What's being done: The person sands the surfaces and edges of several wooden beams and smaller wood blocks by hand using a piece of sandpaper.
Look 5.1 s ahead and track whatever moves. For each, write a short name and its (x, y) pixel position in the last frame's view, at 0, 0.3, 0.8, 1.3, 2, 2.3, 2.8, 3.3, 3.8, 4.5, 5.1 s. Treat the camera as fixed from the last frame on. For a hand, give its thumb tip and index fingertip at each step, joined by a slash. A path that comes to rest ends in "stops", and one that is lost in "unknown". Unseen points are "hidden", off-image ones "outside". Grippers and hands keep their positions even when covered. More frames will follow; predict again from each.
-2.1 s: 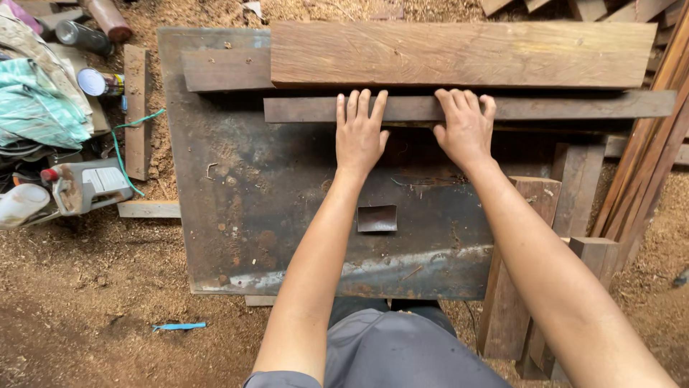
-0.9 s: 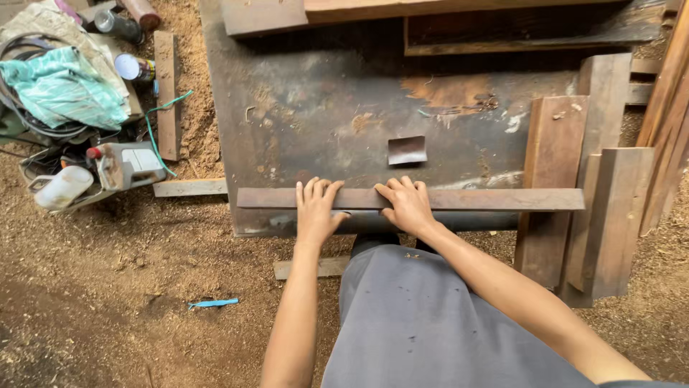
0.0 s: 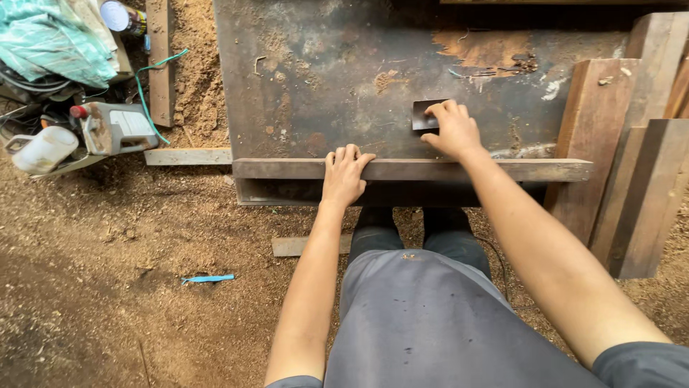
long narrow dark wooden beam: (412, 169) (408, 174) (388, 170) (401, 170) (407, 173) (404, 161) (400, 155) (405, 157) (401, 156) (403, 160) (395, 160)
small piece of sandpaper: (430, 114) (431, 112) (429, 159) (406, 156) (356, 172) (357, 165) (362, 149) (367, 143) (364, 149) (340, 160) (358, 154)
left hand: (359, 182)/(372, 157) (351, 189)/(366, 162) (375, 185)/(373, 152) (360, 188)/(352, 152) (342, 182)/(346, 159) (345, 168)/(343, 144) (342, 176)/(339, 144) (346, 172)/(332, 148) (345, 173)/(333, 151) (333, 176)/(333, 147) (342, 179)/(332, 148)
right hand: (423, 138)/(428, 113) (434, 125)/(431, 112) (420, 175)/(423, 157) (394, 162)/(401, 153) (351, 181)/(352, 170) (357, 168)/(361, 158) (355, 156)/(357, 148) (361, 162)/(361, 150) (363, 171)/(368, 156) (343, 180)/(341, 144) (358, 170)/(361, 143)

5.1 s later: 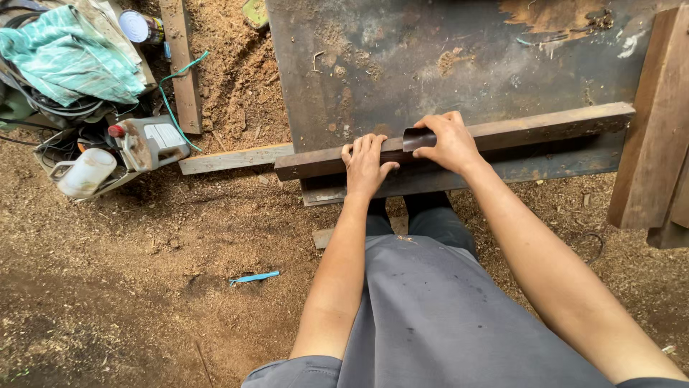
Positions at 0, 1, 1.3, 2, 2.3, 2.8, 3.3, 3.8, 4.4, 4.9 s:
long narrow dark wooden beam: (454, 141) (457, 141) (454, 142) (454, 141) (452, 142) (460, 139) (450, 150) (456, 152) (459, 156) (464, 146)
small piece of sandpaper: (420, 139) (404, 148) (434, 145) (408, 145) (411, 140) (417, 133) (414, 150) (441, 144) (394, 150) (464, 134)
left hand: (397, 167)/(384, 137) (391, 165)/(387, 135) (400, 167)/(385, 137) (391, 166)/(384, 137) (391, 167)/(382, 139) (393, 165)/(386, 136) (380, 171)/(384, 149) (380, 177)/(384, 155) (380, 167)/(383, 150) (419, 160)/(417, 141)
right hand: (417, 156)/(418, 128) (404, 170)/(402, 132) (433, 166)/(430, 128) (408, 163)/(406, 128) (406, 150)/(407, 144) (404, 142)/(412, 132) (400, 159)/(409, 155) (426, 154)/(431, 152) (391, 160)/(393, 150) (456, 139)/(459, 133)

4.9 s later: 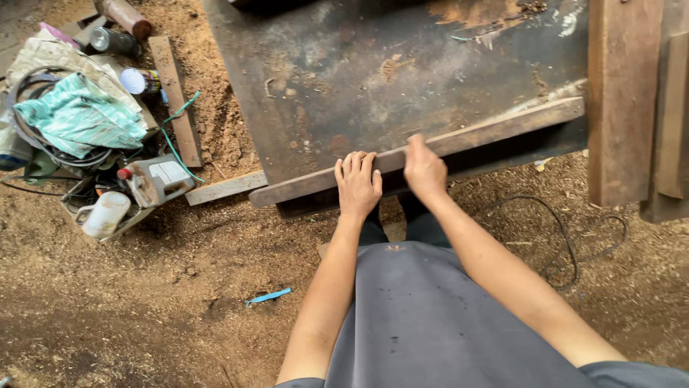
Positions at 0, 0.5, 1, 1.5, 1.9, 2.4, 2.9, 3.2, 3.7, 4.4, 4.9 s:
long narrow dark wooden beam: (418, 152) (409, 152) (396, 157) (392, 168) (394, 166) (394, 157) (392, 155) (392, 150) (385, 152) (379, 172) (383, 169)
small piece of sandpaper: (415, 141) (426, 135) (430, 136) (414, 153) (412, 154) (431, 140) (444, 127) (455, 119) (450, 117) (438, 151) (478, 130)
left hand: (377, 172)/(372, 155) (385, 176)/(383, 149) (371, 179)/(371, 153) (406, 183)/(398, 151) (404, 175)/(399, 146) (410, 162)/(405, 134) (410, 159)/(403, 137) (423, 157)/(406, 130) (429, 156)/(415, 128) (430, 167)/(421, 141) (428, 148)/(417, 146)
right hand: (407, 147)/(410, 141) (414, 147)/(418, 141) (420, 147)/(423, 142) (415, 163)/(413, 155) (413, 167)/(412, 160) (427, 148)/(425, 144) (437, 136)/(437, 132) (446, 130)/(449, 125) (441, 129)/(444, 124) (435, 161)/(436, 155) (465, 136)/(468, 136)

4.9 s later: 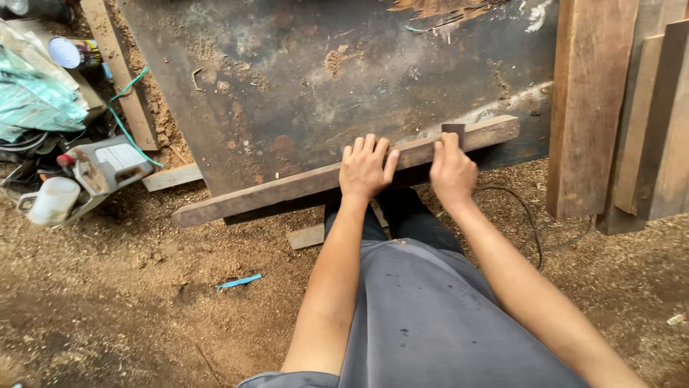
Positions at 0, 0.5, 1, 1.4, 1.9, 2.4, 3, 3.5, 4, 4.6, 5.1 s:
long narrow dark wooden beam: (346, 172) (362, 169) (329, 180) (325, 179) (321, 184) (322, 184) (323, 177) (319, 171) (323, 168) (326, 171) (332, 184)
small piece of sandpaper: (453, 134) (420, 139) (408, 148) (439, 140) (452, 140) (434, 147) (479, 130) (476, 119) (441, 124) (434, 138) (393, 158)
left hand: (396, 152)/(384, 148) (389, 176)/(398, 150) (388, 183)/(385, 149) (381, 179)/(391, 151) (397, 181)/(402, 144) (407, 181)/(403, 150) (412, 173)/(405, 134) (389, 173)/(374, 143) (379, 171)/(370, 141) (391, 175)/(373, 150) (378, 185)/(375, 152)
right hand: (437, 140)/(441, 140) (419, 146)/(420, 142) (404, 159)/(402, 155) (431, 148)/(434, 147) (436, 149)/(435, 147) (436, 159)/(432, 154) (466, 136)/(468, 133) (462, 121)/(465, 122) (434, 131)/(438, 127) (434, 150)/(440, 131) (389, 168)/(392, 155)

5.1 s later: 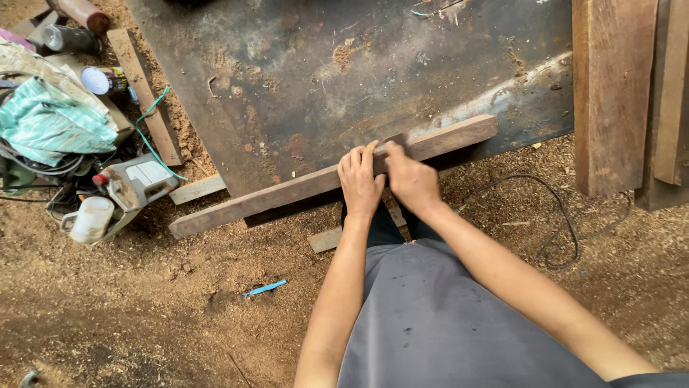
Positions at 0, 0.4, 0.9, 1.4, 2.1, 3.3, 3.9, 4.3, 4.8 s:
long narrow dark wooden beam: (334, 178) (331, 176) (327, 176) (330, 176) (326, 179) (327, 178) (323, 183) (332, 181) (373, 169)
small piece of sandpaper: (392, 145) (424, 128) (449, 124) (444, 128) (459, 120) (367, 153) (341, 168) (350, 165) (359, 160)
left hand: (380, 176)/(374, 142) (417, 163)/(393, 142) (417, 163)/(386, 147) (419, 164)/(389, 146) (405, 170)/(384, 144) (324, 207)/(305, 174) (306, 213)/(291, 179) (297, 204)/(289, 180) (334, 193)/(328, 173)
right hand: (388, 156)/(390, 143) (419, 146)/(417, 136) (445, 134)/(441, 126) (439, 139)/(434, 132) (447, 132)/(443, 123) (377, 165)/(366, 164) (340, 174)/(343, 167) (342, 178)/(338, 170) (349, 175)/(344, 166)

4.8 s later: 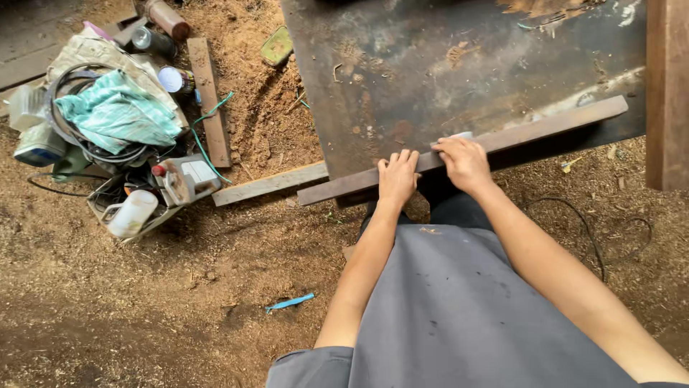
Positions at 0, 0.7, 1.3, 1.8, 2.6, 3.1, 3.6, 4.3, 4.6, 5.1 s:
long narrow dark wooden beam: (463, 151) (472, 125) (473, 124) (468, 130) (463, 119) (468, 112) (472, 110) (460, 116) (459, 115) (461, 110)
small piece of sandpaper: (454, 141) (457, 121) (471, 111) (475, 117) (419, 123) (422, 117) (427, 117) (364, 144) (366, 140) (344, 143)
left hand: (418, 177)/(416, 156) (420, 158)/(411, 134) (425, 154)/(412, 133) (416, 163)/(400, 133) (378, 177)/(362, 143) (380, 176)/(364, 141) (374, 178)/(359, 149) (362, 183)/(348, 146) (360, 181)/(346, 146) (354, 179)/(343, 150)
right hand: (442, 155)/(436, 148) (448, 139)/(441, 127) (465, 130)/(454, 119) (462, 130)/(456, 117) (408, 139)/(403, 128) (430, 126)/(428, 119) (427, 121)/(422, 116) (370, 149)/(362, 142) (380, 143)/(376, 139) (354, 150)/(351, 143)

